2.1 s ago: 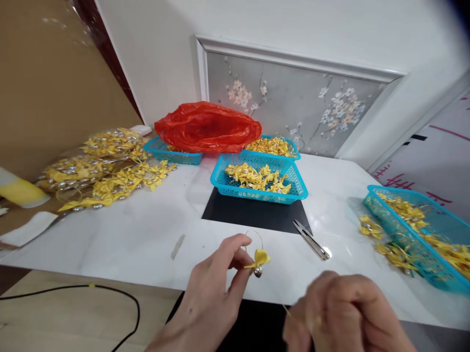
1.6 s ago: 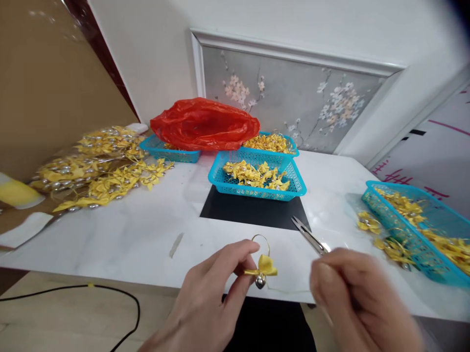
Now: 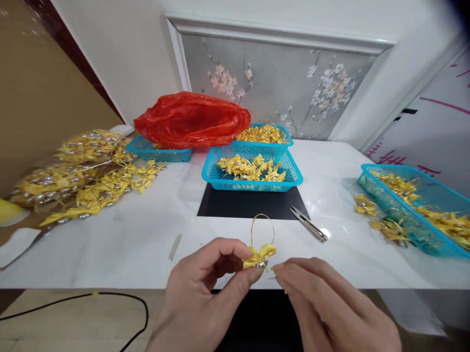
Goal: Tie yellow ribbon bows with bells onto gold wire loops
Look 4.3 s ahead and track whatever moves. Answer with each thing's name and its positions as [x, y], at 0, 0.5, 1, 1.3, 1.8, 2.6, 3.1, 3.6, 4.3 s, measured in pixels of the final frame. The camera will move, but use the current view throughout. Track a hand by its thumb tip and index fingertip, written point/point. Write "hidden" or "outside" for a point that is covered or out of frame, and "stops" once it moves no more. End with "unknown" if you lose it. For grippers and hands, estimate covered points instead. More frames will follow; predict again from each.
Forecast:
yellow ribbon bow with bell and gold loop: [260, 258] [256, 254] [255, 252] [252, 252] [255, 250] [256, 251] [260, 255] [259, 261] [264, 267]
needle with yellow thread: hidden [263, 263] [261, 259] [260, 261] [261, 264] [262, 262] [267, 260] [273, 280] [262, 294]
left hand: [254, 263]/[256, 260] [248, 261]/[249, 257] [243, 261]/[252, 262] [243, 258]/[242, 244] [250, 254]/[251, 256] [244, 266]/[257, 267] [247, 260]/[259, 261] [252, 256]/[253, 265] [257, 258]/[259, 273]

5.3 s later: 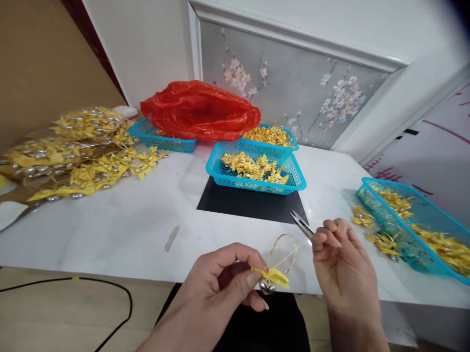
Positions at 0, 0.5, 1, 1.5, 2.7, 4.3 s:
yellow ribbon bow with bell and gold loop: [270, 278] [269, 273] [265, 276] [265, 272] [268, 262] [273, 255]
left hand: [265, 268]/[265, 283] [270, 270]/[268, 274] [263, 308]/[261, 259] [265, 278]/[259, 261] [258, 256]/[259, 233] [259, 281]/[270, 264]
right hand: [333, 221]/[342, 232] [280, 268]/[276, 283] [279, 250]/[280, 285] [287, 252]/[283, 284] [281, 253]/[273, 273] [283, 256]/[278, 280]

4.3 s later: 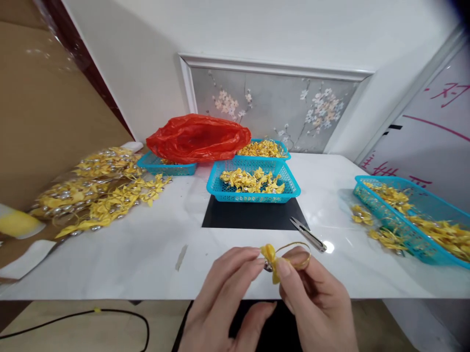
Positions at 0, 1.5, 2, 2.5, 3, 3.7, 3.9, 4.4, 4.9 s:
yellow ribbon bow with bell and gold loop: [271, 260] [258, 264] [251, 264] [251, 264] [249, 265] [246, 260] [246, 259] [251, 265] [253, 264]
needle with yellow thread: hidden hidden [258, 279] [255, 280] [252, 281] [249, 278] [248, 277] [257, 265] [265, 254]
left hand: [261, 285]/[266, 267] [265, 274]/[268, 291] [248, 268]/[255, 285] [247, 266]/[254, 274] [244, 264]/[251, 274] [247, 266]/[252, 278] [240, 262]/[248, 273] [245, 261]/[251, 272] [250, 264]/[256, 279]

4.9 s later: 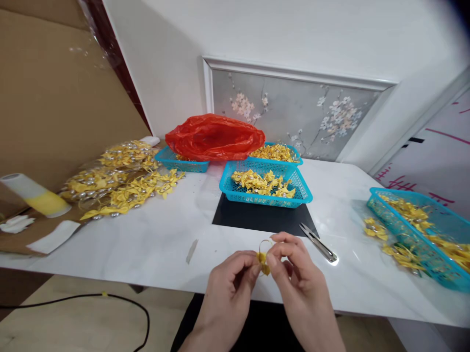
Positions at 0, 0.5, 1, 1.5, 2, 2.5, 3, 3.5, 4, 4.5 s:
metal thread snips: [319, 243] [319, 243] [319, 243] [319, 243] [319, 243] [316, 237] [288, 275] [283, 271] [281, 267] [278, 265]
needle with yellow thread: [276, 254] [283, 245] [281, 252] [309, 234] [316, 234] hidden hidden hidden hidden hidden
left hand: [261, 262]/[266, 277] [256, 256]/[255, 278] [262, 255]/[243, 269] [265, 264]/[251, 266] [265, 267]/[270, 270] [266, 261]/[261, 250] [275, 272]/[265, 256] [278, 268]/[272, 258] [279, 269]/[271, 257] [270, 266]/[266, 253]
right hand: [270, 255]/[266, 262] [293, 234]/[292, 244] [291, 242]/[286, 253] [320, 225]/[318, 233] [322, 218]/[317, 222] [317, 240]/[314, 242] [299, 283]/[288, 263] [295, 274]/[285, 260] [292, 270]/[282, 264] [287, 269]/[274, 258]

